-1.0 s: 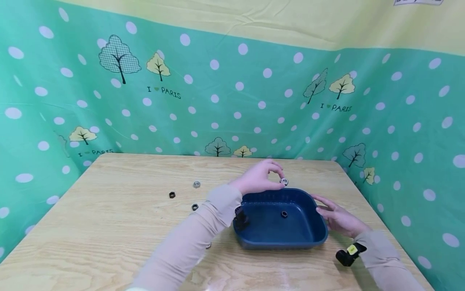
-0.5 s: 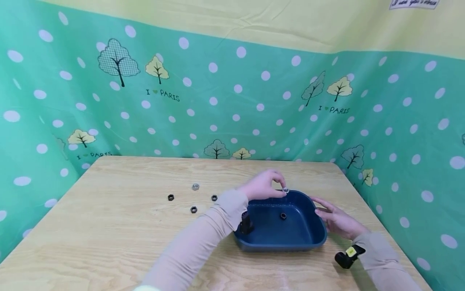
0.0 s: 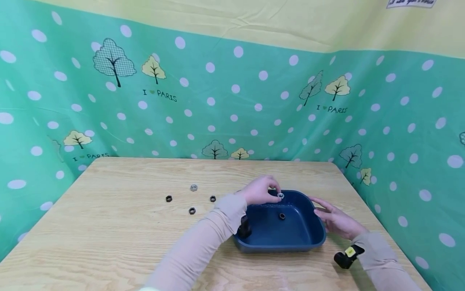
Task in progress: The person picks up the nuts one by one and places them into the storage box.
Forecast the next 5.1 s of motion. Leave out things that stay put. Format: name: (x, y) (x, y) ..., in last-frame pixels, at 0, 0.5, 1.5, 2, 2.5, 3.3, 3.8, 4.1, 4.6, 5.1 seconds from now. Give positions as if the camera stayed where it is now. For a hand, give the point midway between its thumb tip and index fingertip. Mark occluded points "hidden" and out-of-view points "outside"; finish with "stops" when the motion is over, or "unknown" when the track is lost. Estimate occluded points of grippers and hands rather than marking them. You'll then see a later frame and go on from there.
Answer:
silver hex nut: (280, 196) (286, 201) (294, 220) (292, 223) (290, 224) stops
left hand: (279, 199) (284, 205) (291, 223) (290, 226) (288, 227) (288, 227) (291, 223) (292, 220) (283, 209) (278, 209)

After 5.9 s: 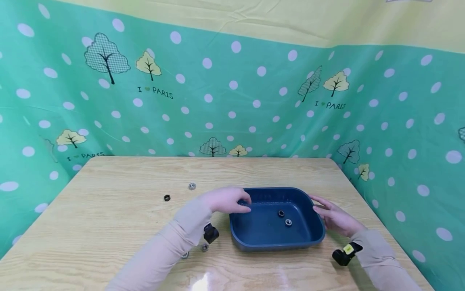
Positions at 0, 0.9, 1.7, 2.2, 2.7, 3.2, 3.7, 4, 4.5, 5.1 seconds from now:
left hand: (249, 209) (232, 222) (204, 222) (194, 229) (185, 241) (183, 245) (182, 248) (181, 250) (181, 253) (180, 258)

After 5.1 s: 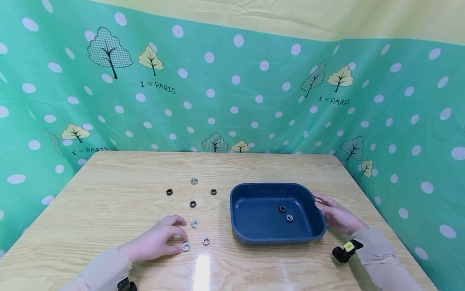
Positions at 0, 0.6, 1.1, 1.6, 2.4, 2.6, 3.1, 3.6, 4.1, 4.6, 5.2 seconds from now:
silver hex nut: (186, 247) (186, 246) (186, 246) (186, 246) (186, 246) (186, 246) (185, 245) (186, 242) (185, 235) (184, 233) (184, 230)
left hand: (182, 251) (182, 253) (181, 253) (181, 253) (180, 252) (180, 252) (181, 252) (182, 250) (180, 242) (179, 240) (179, 236)

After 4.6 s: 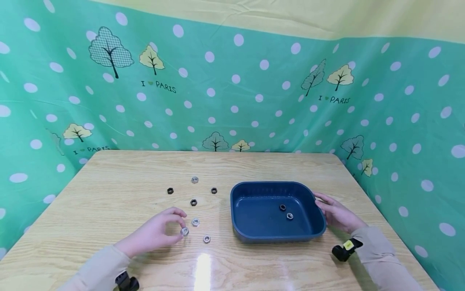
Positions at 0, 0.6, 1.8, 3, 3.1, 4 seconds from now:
silver hex nut: (185, 231) (185, 228) (187, 224) (207, 212) (211, 211) (236, 200)
left hand: (180, 238) (180, 234) (182, 230) (203, 217) (206, 215) (232, 204)

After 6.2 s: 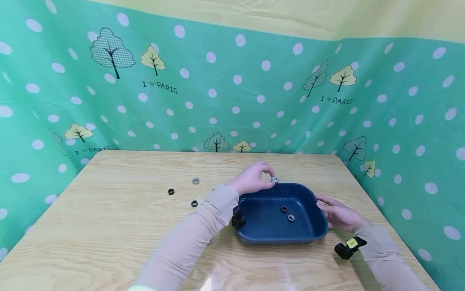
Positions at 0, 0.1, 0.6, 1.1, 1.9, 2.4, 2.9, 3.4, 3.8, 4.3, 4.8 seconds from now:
silver hex nut: (275, 179) (274, 180) (277, 184) (277, 187) (281, 202) (274, 210) stops
left hand: (272, 182) (272, 183) (275, 187) (275, 190) (278, 206) (270, 214) stops

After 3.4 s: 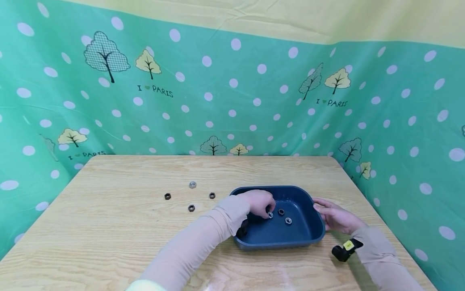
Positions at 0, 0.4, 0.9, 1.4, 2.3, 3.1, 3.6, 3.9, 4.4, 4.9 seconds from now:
left hand: (266, 217) (266, 217) (267, 216) (269, 216) (271, 216) (275, 206) (264, 193) (255, 190) (242, 193) (225, 202)

